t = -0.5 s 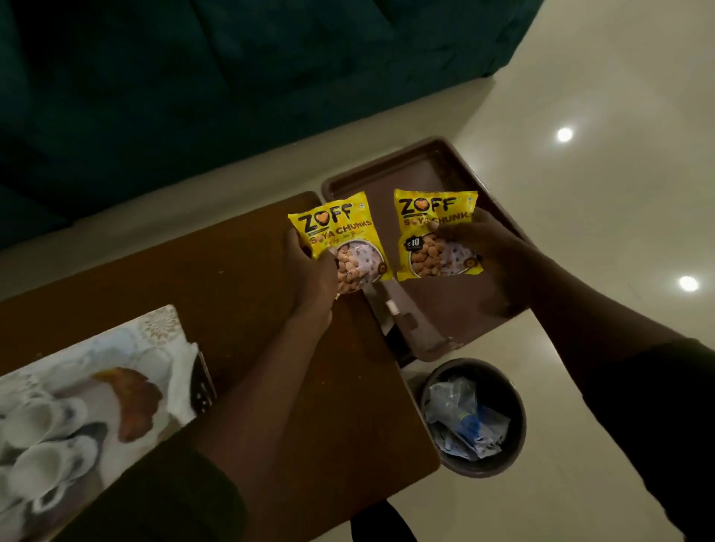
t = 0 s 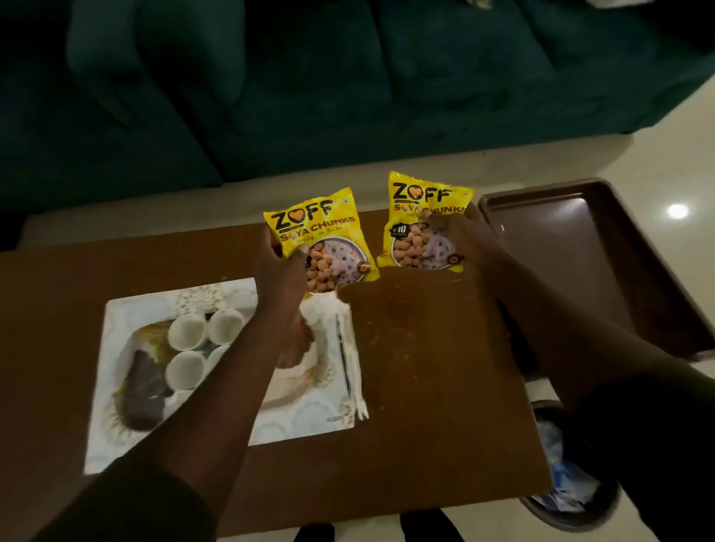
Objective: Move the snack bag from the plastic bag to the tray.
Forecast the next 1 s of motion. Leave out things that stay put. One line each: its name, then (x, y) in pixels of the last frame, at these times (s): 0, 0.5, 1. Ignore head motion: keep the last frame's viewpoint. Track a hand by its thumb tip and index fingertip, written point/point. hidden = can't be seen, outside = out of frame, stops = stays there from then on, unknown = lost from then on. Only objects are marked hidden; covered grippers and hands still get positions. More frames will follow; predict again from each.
yellow Zoff soya chunks packet: (321, 242) (119, 347) (147, 368)
yellow Zoff soya chunks packet: (426, 224) (288, 313) (283, 344)
left hand: (304, 244)/(292, 227) (96, 351)/(97, 341) (125, 363)/(114, 344)
right hand: (422, 214)/(426, 208) (287, 303)/(305, 263) (289, 338)/(300, 302)

